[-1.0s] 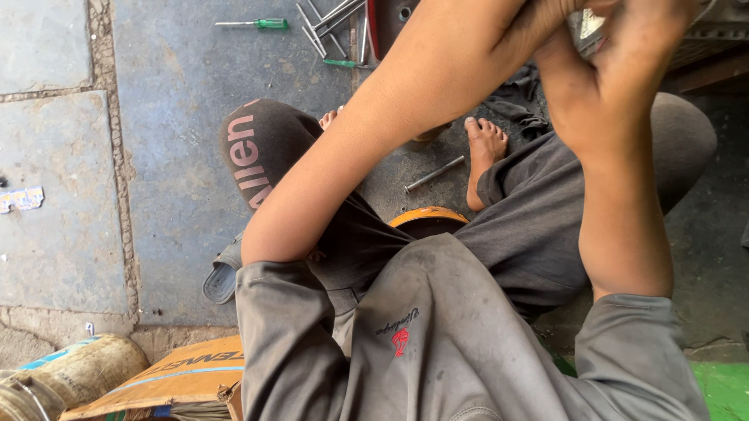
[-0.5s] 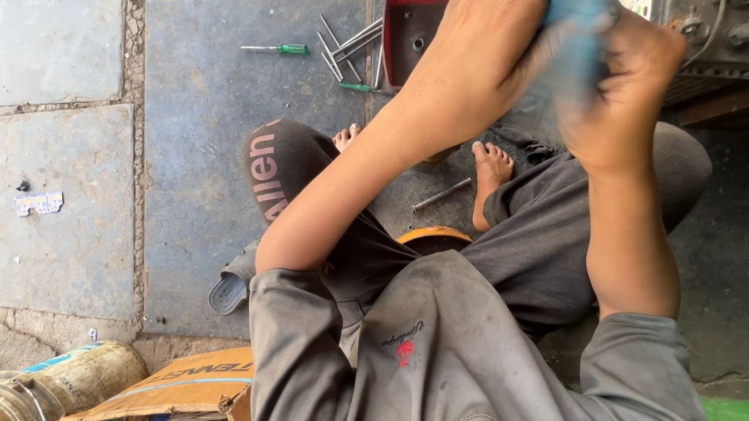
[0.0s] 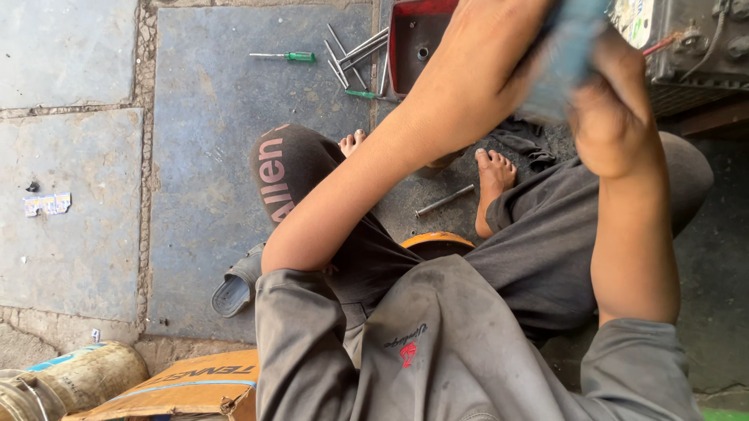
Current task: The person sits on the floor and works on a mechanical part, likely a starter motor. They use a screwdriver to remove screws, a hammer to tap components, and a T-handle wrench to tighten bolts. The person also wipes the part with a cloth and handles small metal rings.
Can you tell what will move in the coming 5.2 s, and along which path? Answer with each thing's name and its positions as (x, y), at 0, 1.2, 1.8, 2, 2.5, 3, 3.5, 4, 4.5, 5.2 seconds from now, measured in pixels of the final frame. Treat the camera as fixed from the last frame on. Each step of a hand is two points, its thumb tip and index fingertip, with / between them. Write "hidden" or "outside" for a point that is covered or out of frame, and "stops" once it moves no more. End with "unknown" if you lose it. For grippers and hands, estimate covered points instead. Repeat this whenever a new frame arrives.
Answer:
blue T-handle wrench: (568, 53) (605, 1) outside outside outside (636, 11) (586, 27) (615, 18) (604, 25) outside
right hand: (558, 67)/(548, 62) (547, 64)/(572, 40) (549, 60)/(547, 61) (540, 48)/(559, 18) (543, 50)/(574, 36) (563, 47)/(579, 47) (543, 73)/(569, 67) (558, 60)/(574, 46) (551, 58)/(567, 61) (541, 43)/(548, 32)

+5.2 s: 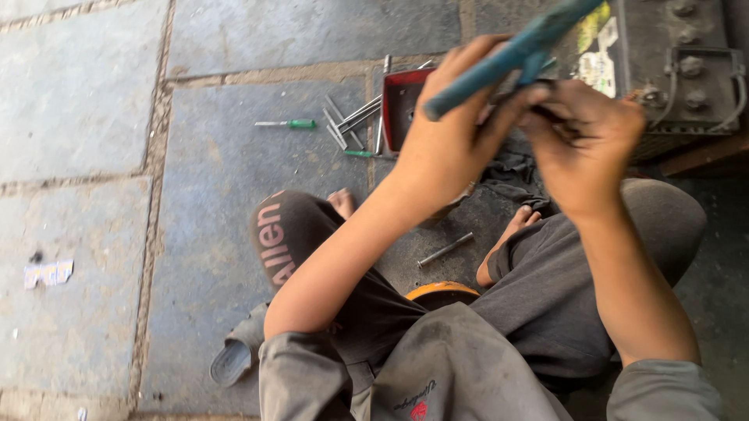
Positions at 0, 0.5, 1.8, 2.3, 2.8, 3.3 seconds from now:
blue T-handle wrench: (527, 56) (546, 63) (477, 71) (447, 36) (456, 70) (438, 46)
left hand: (540, 96)/(528, 54) (583, 148)/(596, 126) (493, 87)/(481, 40) (465, 71)/(448, 41) (466, 58)/(466, 39) (486, 62)/(441, 15)
right hand: (520, 106)/(525, 97) (511, 107)/(510, 96) (447, 119)/(457, 120) (444, 101)/(448, 98) (439, 108)/(443, 101) (434, 86)/(442, 88)

